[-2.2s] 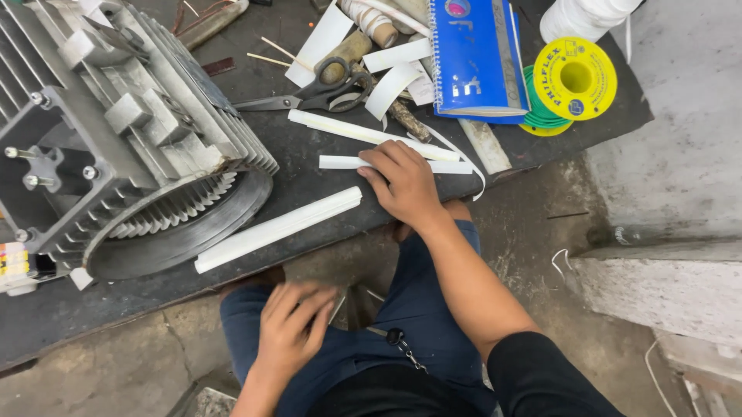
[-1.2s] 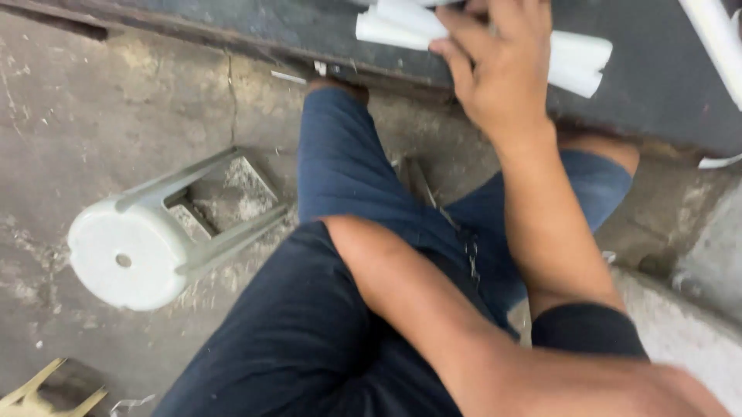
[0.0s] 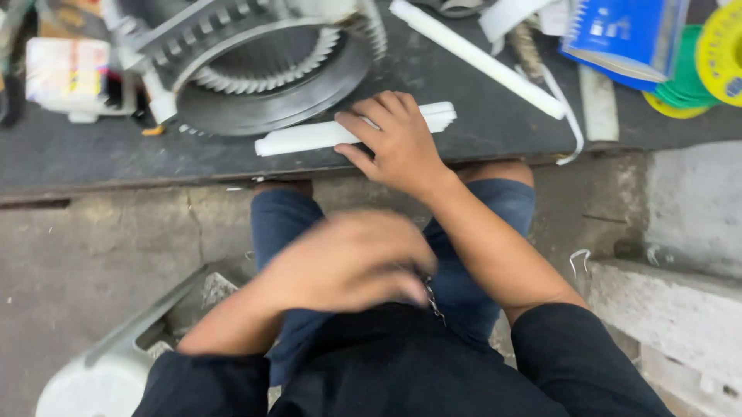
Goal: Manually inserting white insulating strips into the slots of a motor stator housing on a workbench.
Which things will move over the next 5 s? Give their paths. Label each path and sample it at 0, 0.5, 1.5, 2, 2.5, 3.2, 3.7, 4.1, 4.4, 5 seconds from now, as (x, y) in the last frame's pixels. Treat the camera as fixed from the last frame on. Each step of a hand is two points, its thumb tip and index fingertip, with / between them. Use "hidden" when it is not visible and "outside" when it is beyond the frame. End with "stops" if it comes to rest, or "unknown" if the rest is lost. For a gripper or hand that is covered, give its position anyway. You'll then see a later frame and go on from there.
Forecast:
left hand: (407, 285)/(411, 266) (274, 161)/(246, 142) (269, 145)/(266, 134) (276, 143)/(271, 137) (273, 146)/(276, 138) (372, 190)/(361, 147) (433, 76)/(444, 70) (429, 82)/(435, 67) (429, 83)/(433, 65) (432, 81)/(428, 46)
right hand: (338, 147)/(341, 117) (407, 130)/(408, 107) (406, 127)/(405, 122) (406, 127)/(403, 118) (404, 130)/(404, 122) (406, 130)/(405, 123) (426, 124)/(425, 105) (493, 80)/(493, 63) (495, 72)/(496, 59) (490, 69)/(488, 54)

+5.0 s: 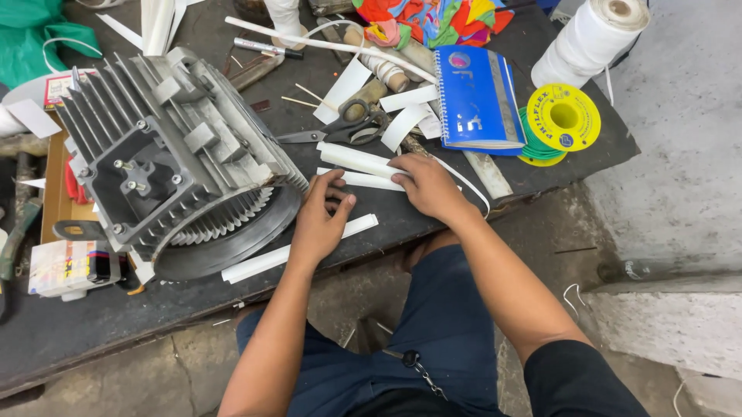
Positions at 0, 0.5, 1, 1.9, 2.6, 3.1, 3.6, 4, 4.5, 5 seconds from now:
white insulating strip: hidden (369, 163) (370, 151) (400, 198) (402, 199) (399, 199) (394, 200) (394, 201) (383, 202) (377, 198)
white insulating strip: (383, 169) (385, 177) (366, 159) (373, 160) stops
left hand: (352, 194)/(343, 171) (350, 199)/(343, 175) (358, 205)/(347, 178) (359, 205)/(358, 188) (361, 207)/(362, 203) (362, 210)/(361, 208) (364, 210)/(362, 197) (368, 210)/(365, 211) (367, 210)/(368, 199) (363, 207)/(362, 194)
right hand: (394, 174)/(389, 164) (397, 174)/(398, 168) (405, 167)/(404, 163) (363, 203)/(357, 193) (366, 202)/(364, 201) (365, 203)/(366, 207) (370, 203)/(370, 196) (370, 207)/(370, 203) (375, 201)/(378, 201) (376, 198)/(377, 189)

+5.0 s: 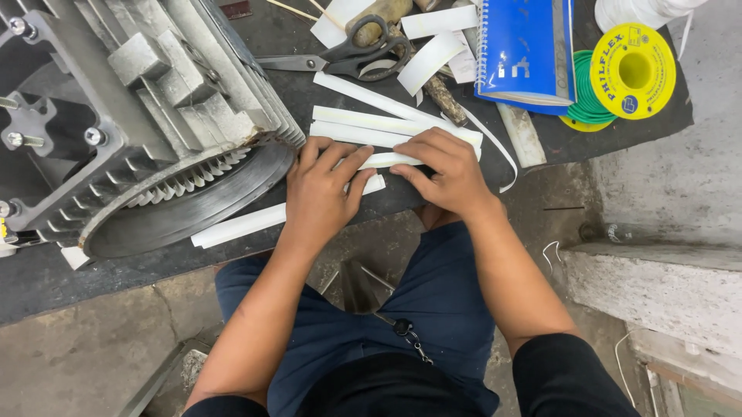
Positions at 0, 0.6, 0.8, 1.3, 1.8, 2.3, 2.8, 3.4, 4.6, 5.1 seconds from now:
white insulating strip: (392, 160) (392, 165) (391, 170) (388, 163) (386, 160) (379, 168) (385, 160) (383, 157) (377, 155) (377, 152)
left hand: (371, 168)/(371, 152) (378, 171)/(376, 160) (378, 170)/(375, 169) (375, 169)/(369, 148) (372, 166)/(371, 151) (383, 175)/(380, 158) (368, 164)/(368, 155) (360, 160)/(365, 155) (353, 159)/(360, 152) (354, 159)/(360, 149)
right hand: (391, 160)/(393, 149) (390, 163)/(395, 162) (392, 164)/(396, 167) (392, 162)/(393, 155) (391, 162)/(392, 151) (398, 161)/(396, 162) (404, 157)/(402, 153) (417, 152)/(415, 151) (427, 150)/(427, 137) (428, 148)/(428, 137)

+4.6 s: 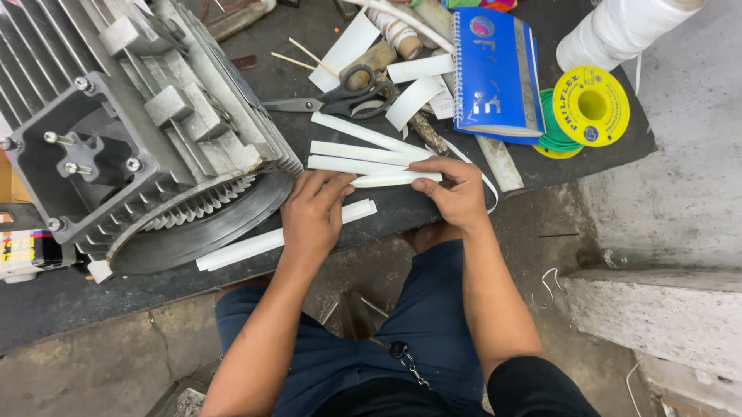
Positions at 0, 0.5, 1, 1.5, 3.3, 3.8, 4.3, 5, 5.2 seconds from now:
white insulating strip: (369, 181) (369, 178) (366, 183) (367, 185) (274, 236) (285, 236) hidden hidden hidden
right hand: (413, 175)/(413, 164) (415, 174)/(414, 164) (407, 173)/(404, 174) (398, 181)/(400, 174) (317, 219)/(321, 212) (321, 221)/(331, 215) (328, 213)/(323, 213) (329, 225)/(324, 215) (325, 232)/(322, 221)

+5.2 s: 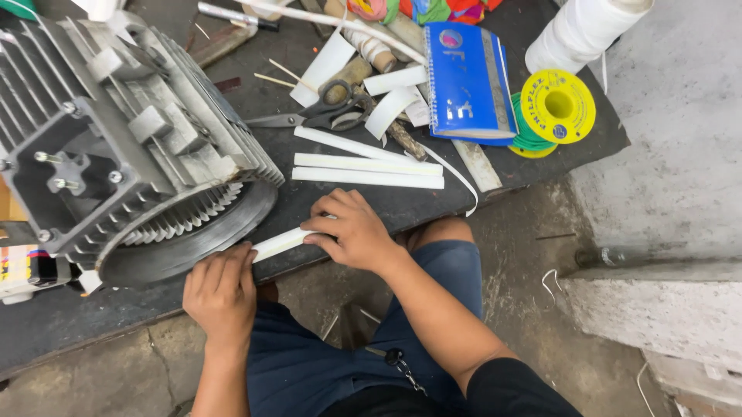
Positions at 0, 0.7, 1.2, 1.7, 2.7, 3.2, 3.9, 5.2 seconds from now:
left hand: (252, 244)/(248, 245) (257, 247)/(256, 250) (248, 255)/(252, 249) (212, 267)/(202, 264) (216, 273)/(205, 266) (217, 267)/(214, 264) (219, 269)/(215, 260) (327, 201)/(334, 189)
right hand: (305, 236)/(302, 226) (310, 230)/(315, 229) (308, 236)/(316, 226) (307, 235)/(314, 224) (307, 235)/(312, 225) (310, 232)/(323, 222) (316, 227)/(317, 220) (328, 230)/(329, 232)

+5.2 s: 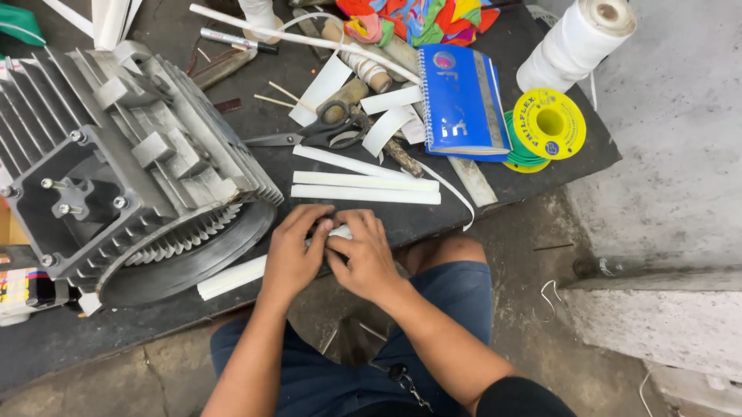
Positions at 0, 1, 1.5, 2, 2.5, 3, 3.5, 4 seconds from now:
white insulating strip: (365, 195) (360, 203) (358, 201) (363, 198) (361, 198) (354, 197) (353, 207) (349, 208)
left hand: (324, 222)/(331, 210) (334, 206)/(327, 193) (325, 199)/(327, 198) (318, 199)/(307, 168) (323, 197)/(327, 181) (331, 202)/(333, 191) (338, 208)/(339, 203) (335, 211)/(340, 206)
right hand: (325, 250)/(326, 252) (365, 205)/(363, 201) (358, 199)/(355, 196) (367, 190)/(370, 190) (371, 189)/(371, 187) (342, 203)/(340, 190) (347, 203)/(347, 204) (342, 205)/(346, 208)

